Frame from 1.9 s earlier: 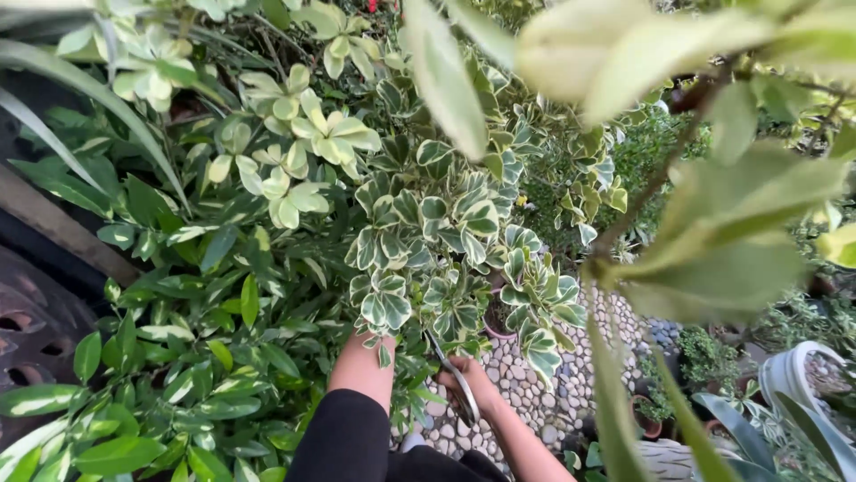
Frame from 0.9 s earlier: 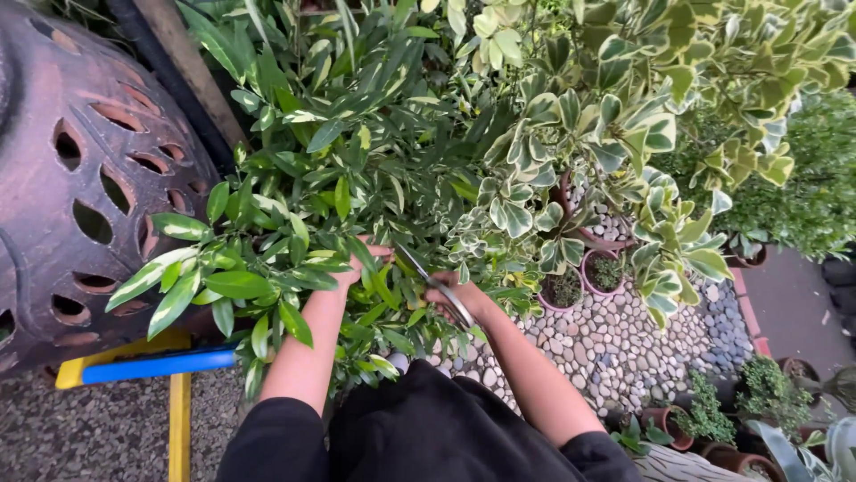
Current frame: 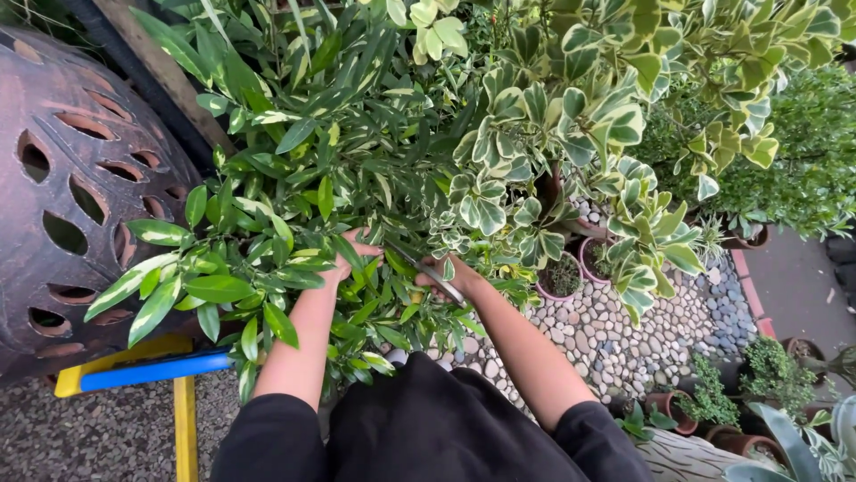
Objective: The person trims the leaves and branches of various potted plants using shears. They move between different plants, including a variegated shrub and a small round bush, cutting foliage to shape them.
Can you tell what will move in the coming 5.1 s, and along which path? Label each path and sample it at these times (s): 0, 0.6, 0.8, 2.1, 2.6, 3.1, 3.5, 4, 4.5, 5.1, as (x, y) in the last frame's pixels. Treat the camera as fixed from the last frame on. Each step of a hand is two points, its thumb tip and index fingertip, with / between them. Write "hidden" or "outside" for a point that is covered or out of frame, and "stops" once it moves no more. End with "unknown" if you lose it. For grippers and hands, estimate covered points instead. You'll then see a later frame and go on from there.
silver metal shears: (428, 272) (436, 278) (443, 277) (461, 290) (596, 278) (800, 257) (812, 255) (818, 255) (746, 290) (726, 239)
right hand: (415, 282)/(414, 269) (419, 277)/(423, 268) (420, 275)/(423, 265) (452, 301)/(449, 292) (591, 296)/(582, 282) (783, 262)/(765, 262) (797, 254)/(771, 254) (800, 251)/(776, 252) (736, 291)/(727, 292) (716, 225)/(704, 244)

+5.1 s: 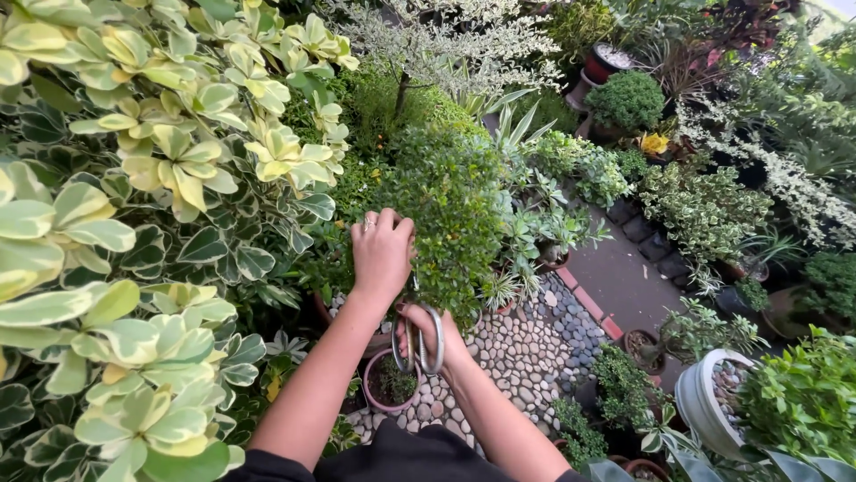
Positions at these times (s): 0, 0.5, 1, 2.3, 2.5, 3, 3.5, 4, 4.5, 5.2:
silver metal shears: (419, 315) (417, 302) (404, 312) (401, 318) (395, 311) (406, 356) (469, 331) (452, 286) (436, 288) (422, 272)
left hand: (411, 245)/(409, 233) (409, 235)/(405, 228) (323, 236)/(328, 224) (387, 258)/(387, 248) (388, 255)/(387, 245) (450, 303)/(456, 278) (402, 256)/(405, 231) (419, 266)/(419, 244) (444, 285)/(448, 262) (345, 253)/(353, 252)
right hand: (404, 306)/(402, 326) (400, 305)/(399, 312) (388, 323)/(384, 329) (382, 308)/(384, 331) (381, 303)/(379, 327) (382, 356)/(382, 350) (464, 346)/(460, 331) (445, 298)/(448, 280) (431, 276)/(441, 269) (420, 267)/(425, 263)

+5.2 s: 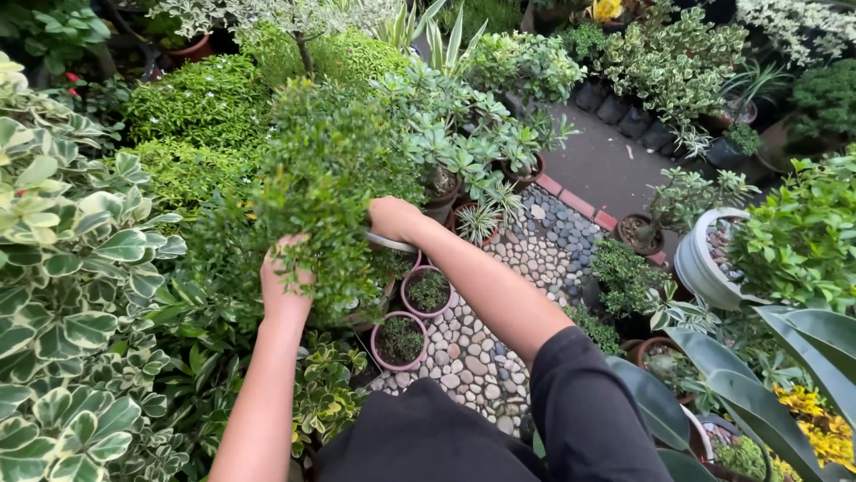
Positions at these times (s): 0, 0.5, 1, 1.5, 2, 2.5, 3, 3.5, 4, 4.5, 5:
silver metal shears: (377, 240) (383, 223) (384, 224) (400, 224) (406, 231) (386, 237) (419, 246) (407, 273) (400, 252) (407, 251) (408, 253)
left hand: (290, 252)/(297, 248) (321, 221)/(309, 226) (309, 209)/(308, 198) (309, 193)/(317, 192) (316, 194)/(319, 198) (292, 209)/(308, 204) (321, 261)/(306, 233) (335, 261)/(327, 233) (326, 250)/(321, 230) (328, 242)/(318, 216) (331, 235)/(329, 213)
right hand: (372, 236)/(377, 229) (374, 234)/(381, 216) (377, 219)/(375, 210) (396, 215)/(400, 207) (405, 219)/(403, 208) (395, 224)/(399, 222) (433, 247)/(428, 236) (387, 265)/(378, 253) (396, 257)/(393, 251) (390, 254)/(385, 248) (390, 255)/(385, 234)

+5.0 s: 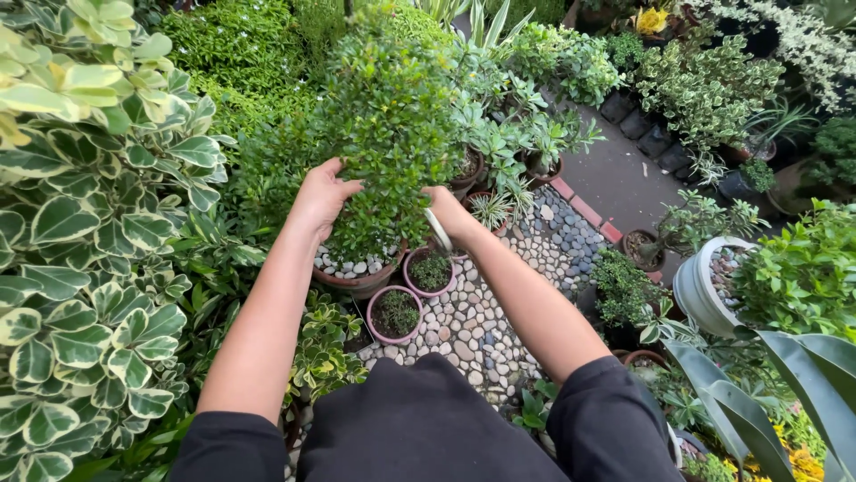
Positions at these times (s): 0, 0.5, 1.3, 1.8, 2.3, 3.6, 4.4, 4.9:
silver metal shears: (431, 218) (393, 265) (391, 277) (373, 271) (366, 260) (379, 247) (389, 245) (389, 261)
left hand: (362, 184)/(363, 162) (379, 213)/(378, 187) (402, 207)/(394, 174) (327, 230)/(332, 217) (334, 212)/(323, 205) (328, 192)/(321, 189) (321, 196)/(331, 188) (332, 201)/(326, 196)
right hand: (413, 216)/(410, 196) (395, 243)/(382, 245) (384, 235)/(366, 241) (350, 250)/(342, 252) (347, 253)/(343, 264) (365, 260)/(368, 262) (372, 255)/(384, 271) (388, 265)/(404, 254)

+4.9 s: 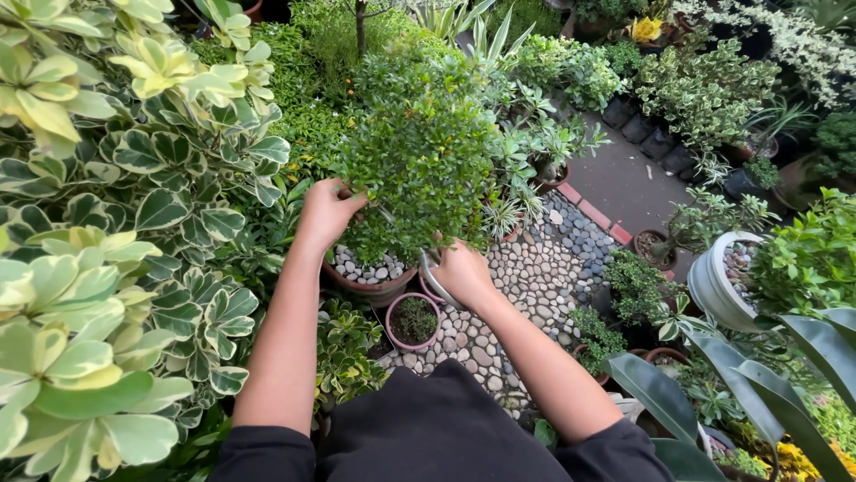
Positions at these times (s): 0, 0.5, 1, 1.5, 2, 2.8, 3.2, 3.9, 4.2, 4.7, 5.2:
silver metal shears: (421, 254) (419, 258) (476, 275) (525, 187) (490, 182) (485, 182) (486, 173) (464, 159) (473, 143) (500, 128) (507, 120)
left hand: (365, 199)/(359, 195) (367, 202)/(348, 191) (329, 182)/(345, 161) (439, 127)/(445, 115) (471, 184)/(461, 151) (434, 193)/(426, 174) (430, 191)/(413, 174) (428, 178)/(393, 148) (524, 233)/(528, 196) (523, 182)/(493, 146) (554, 190)/(548, 152)
right hand: (421, 257)/(434, 247) (420, 254)/(429, 247) (480, 306)/(477, 281) (519, 211)/(519, 199) (490, 202)/(495, 200) (484, 200)/(487, 194) (488, 193)/(488, 188) (462, 174)/(460, 160) (467, 160)/(465, 152) (490, 144)/(489, 144) (503, 140)/(503, 139)

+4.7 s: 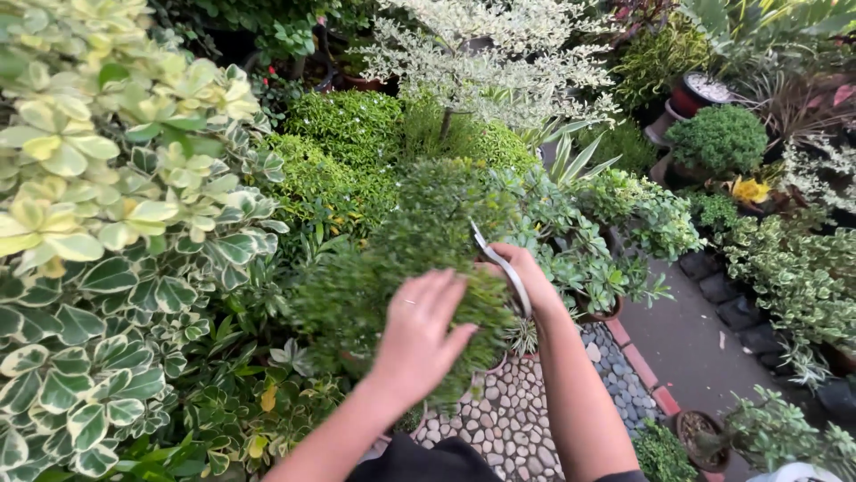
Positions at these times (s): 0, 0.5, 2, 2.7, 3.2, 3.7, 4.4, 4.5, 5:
silver metal shears: (494, 256) (504, 250) (481, 291) (469, 270) (520, 314) (456, 324) (450, 301) stops
left hand: (470, 325)/(454, 278) (504, 343)/(508, 304) (380, 223)/(380, 196) (436, 336)/(447, 306) (431, 278)/(444, 263) (421, 256)/(442, 239) (428, 255)/(444, 242) stops
right hand: (477, 267)/(479, 265) (493, 268)/(496, 265) (474, 309)/(470, 294) (461, 288)/(462, 272) (514, 337)/(508, 322) (453, 334)/(457, 316) (458, 309)/(459, 297) (457, 311)/(459, 299) (446, 307)/(451, 298)

